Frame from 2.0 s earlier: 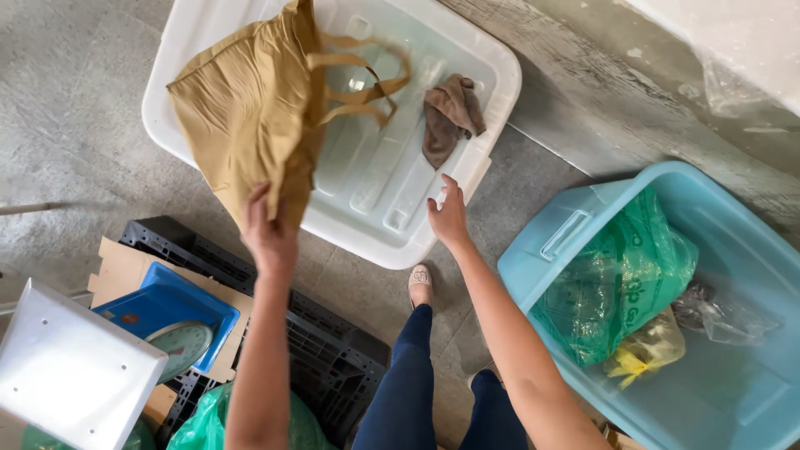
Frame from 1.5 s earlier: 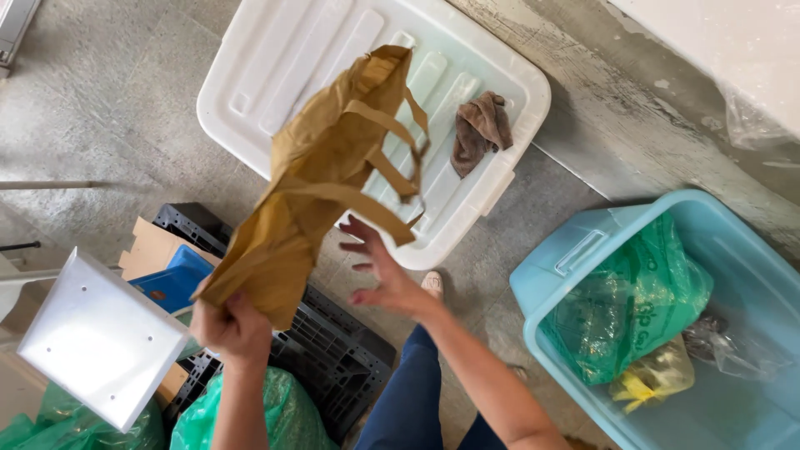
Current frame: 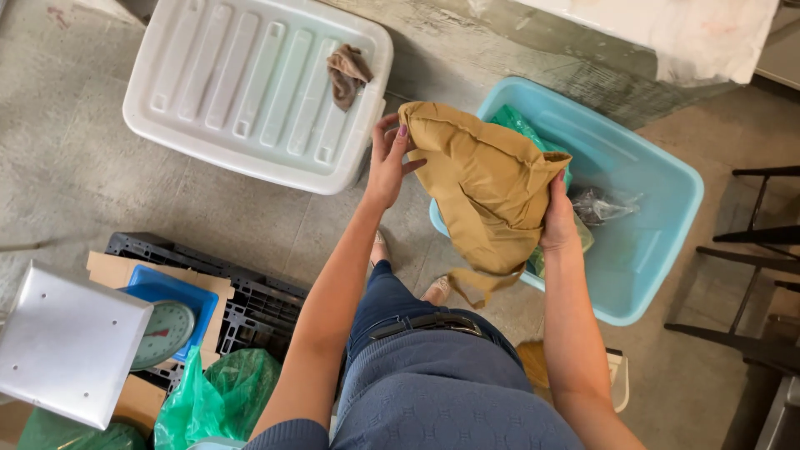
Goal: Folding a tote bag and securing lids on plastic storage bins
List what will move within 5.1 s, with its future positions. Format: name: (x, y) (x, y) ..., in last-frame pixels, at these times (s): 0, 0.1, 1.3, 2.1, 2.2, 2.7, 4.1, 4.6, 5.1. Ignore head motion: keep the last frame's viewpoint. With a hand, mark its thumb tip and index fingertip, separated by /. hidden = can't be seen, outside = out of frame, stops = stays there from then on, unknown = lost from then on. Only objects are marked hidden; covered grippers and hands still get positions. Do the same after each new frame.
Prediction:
tan fabric tote bag: (485, 181) (489, 181) (402, 203) (318, 190) (321, 188) (394, 202) (407, 183) (456, 214) (501, 217)
left hand: (402, 128)/(397, 117) (423, 130)/(411, 115) (300, 177)/(296, 166) (386, 220)/(367, 158) (408, 230)/(374, 162) (324, 194)/(323, 157) (371, 195)/(368, 190) (425, 198)/(424, 189) (460, 206)/(446, 204)
right hand: (556, 170)/(532, 157) (564, 176)/(547, 160) (491, 204)/(493, 192) (392, 199)/(390, 178) (406, 197)/(399, 185) (414, 202)/(409, 197) (422, 192)/(432, 191) (482, 218)/(496, 217) (516, 231)/(532, 234)

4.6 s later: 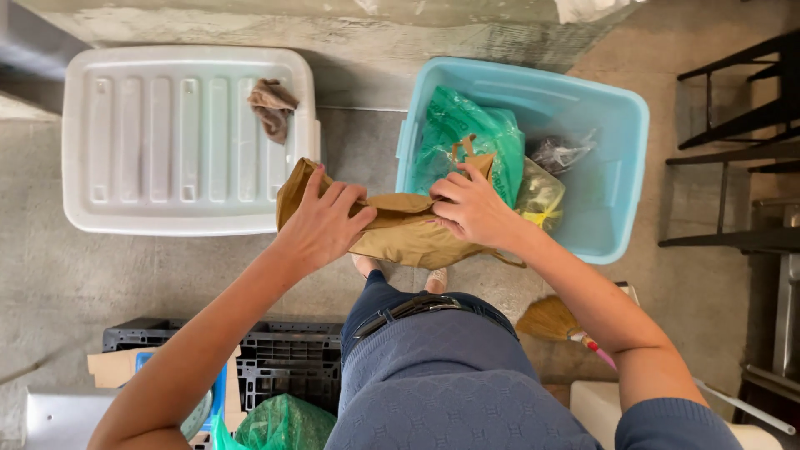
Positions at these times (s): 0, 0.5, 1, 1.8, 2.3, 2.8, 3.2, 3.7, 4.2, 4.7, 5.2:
tan fabric tote bag: (400, 225) (440, 216) (433, 208) (440, 216) (382, 170) (410, 183) (398, 172) (416, 186) (415, 191) (395, 188) (432, 204)
left hand: (366, 219)/(362, 211) (401, 216)/(388, 218) (366, 207)/(354, 220) (370, 211)/(366, 206) (399, 189)/(407, 174) (400, 185)/(411, 183) (445, 208)/(418, 193) (410, 216)/(414, 207) (414, 221)/(409, 225) (428, 223)/(423, 221) (227, 183)/(253, 187)
right hand: (429, 219)/(443, 214) (460, 225)/(477, 222) (514, 207)/(528, 208) (485, 201)/(494, 191) (442, 187)/(451, 160) (463, 203)/(467, 195) (449, 200)/(452, 193) (434, 208)/(441, 195) (433, 213)/(439, 202) (428, 207)/(437, 197) (530, 188)/(552, 169)

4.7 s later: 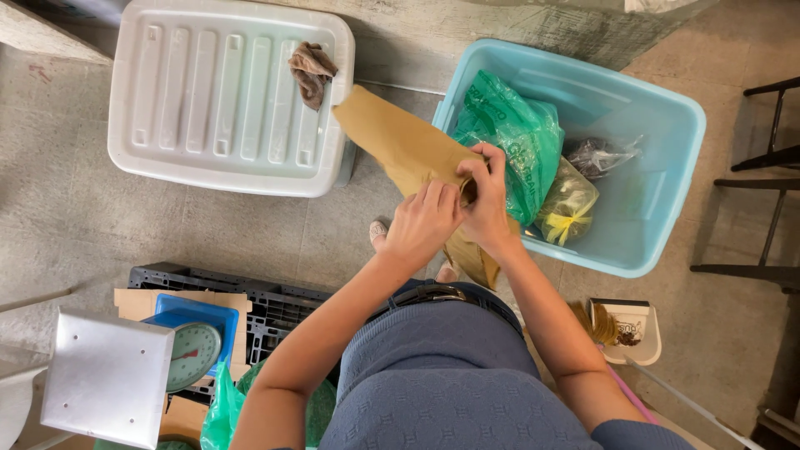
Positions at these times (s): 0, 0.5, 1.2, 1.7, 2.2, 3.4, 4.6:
tan fabric tote bag: (422, 162) (458, 184) (513, 221) (512, 206) (486, 202) (544, 153) (496, 214)
left hand: (451, 203)/(446, 199) (257, 136)/(281, 145) (388, 208)/(392, 193) (367, 185)/(363, 180) (343, 193)/(344, 171) (411, 176)/(404, 173) (425, 173)/(420, 196)
right hand: (453, 186)/(463, 177) (563, 179)/(590, 162) (613, 210)/(635, 201) (649, 224)/(652, 206) (627, 221)/(623, 196) (682, 152)/(684, 148) (586, 223)/(585, 206)

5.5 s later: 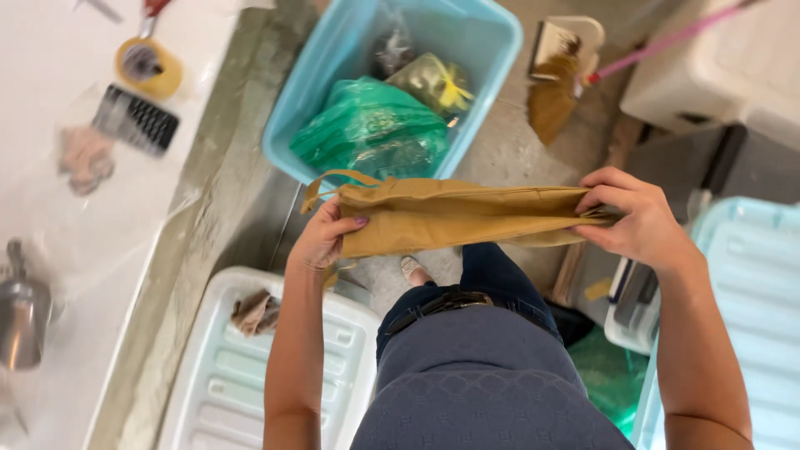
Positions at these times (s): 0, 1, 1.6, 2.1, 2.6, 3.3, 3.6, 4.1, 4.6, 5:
tan fabric tote bag: (462, 215) (646, 370) (619, 427) (640, 432) (689, 449) (667, 436) (620, 358) (537, 257) (472, 203) (448, 202)
left hand: (366, 221)/(368, 200) (660, 395)/(666, 395) (656, 448)/outside (618, 434)/(606, 428) (539, 351)/(535, 343) (639, 386)/(695, 381) (608, 320)/(636, 324) (521, 234)/(526, 241) (390, 99)/(368, 80) (322, 135)/(312, 122)
right hand: (573, 227)/(585, 214) (721, 449)/outside outside outside outside (669, 413)/(684, 418) (642, 376)/(665, 372) (594, 309)/(610, 314) (632, 298)/(633, 291) (630, 242)/(622, 240)

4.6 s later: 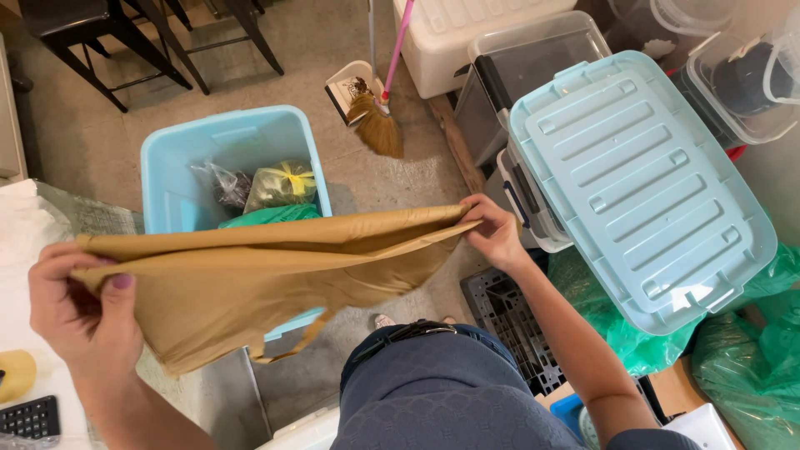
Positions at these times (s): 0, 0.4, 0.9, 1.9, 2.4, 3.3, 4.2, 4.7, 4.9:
tan fabric tote bag: (269, 275) (267, 284) (267, 278) (350, 127) (314, 176) (272, 193) (274, 225) (287, 242) (283, 254)
left hand: (118, 269)/(94, 268) (132, 319)/(115, 317) (117, 303)/(111, 317) (294, 248)/(316, 229) (327, 219)/(257, 188) (249, 217)/(160, 189) (213, 294)/(183, 280) (263, 295)/(222, 302) (255, 293)/(226, 316)
right hand: (467, 231)/(460, 226) (412, 203)/(411, 205) (401, 166)/(425, 183) (340, 43)/(346, 36) (334, 130)/(337, 118) (337, 110)/(319, 144) (327, 153)/(313, 143) (317, 164)/(311, 159) (313, 194)/(314, 169)

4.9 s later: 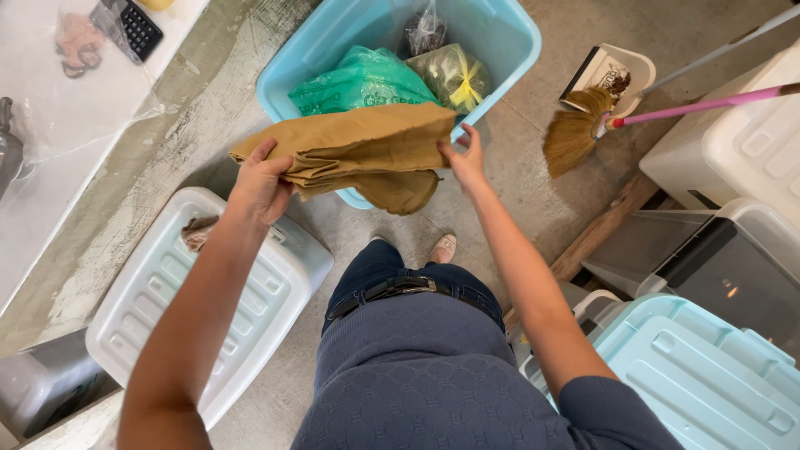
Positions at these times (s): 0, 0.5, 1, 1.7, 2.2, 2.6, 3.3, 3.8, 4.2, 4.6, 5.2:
tan fabric tote bag: (356, 153) (365, 145) (361, 154) (361, 156) (372, 150) (364, 151) (372, 148) (378, 163) (383, 167) (392, 153) (391, 159)
left hand: (298, 158)/(272, 140) (276, 174)/(264, 154) (283, 215)/(256, 165) (305, 229)/(268, 196) (314, 237)/(280, 206) (323, 245)/(296, 214) (360, 252)/(336, 223) (347, 259)/(322, 225) (341, 264)/(322, 232) (434, 243)/(370, 187) (378, 200)/(399, 169)
right hand: (435, 140)/(465, 122) (451, 182)/(445, 144) (448, 146)/(456, 120) (424, 151)/(424, 148) (436, 135)/(436, 128) (435, 126)/(428, 136) (465, 140)/(456, 130) (446, 131)/(457, 129) (427, 155)/(459, 114) (403, 188)/(418, 154) (434, 178)/(444, 153)

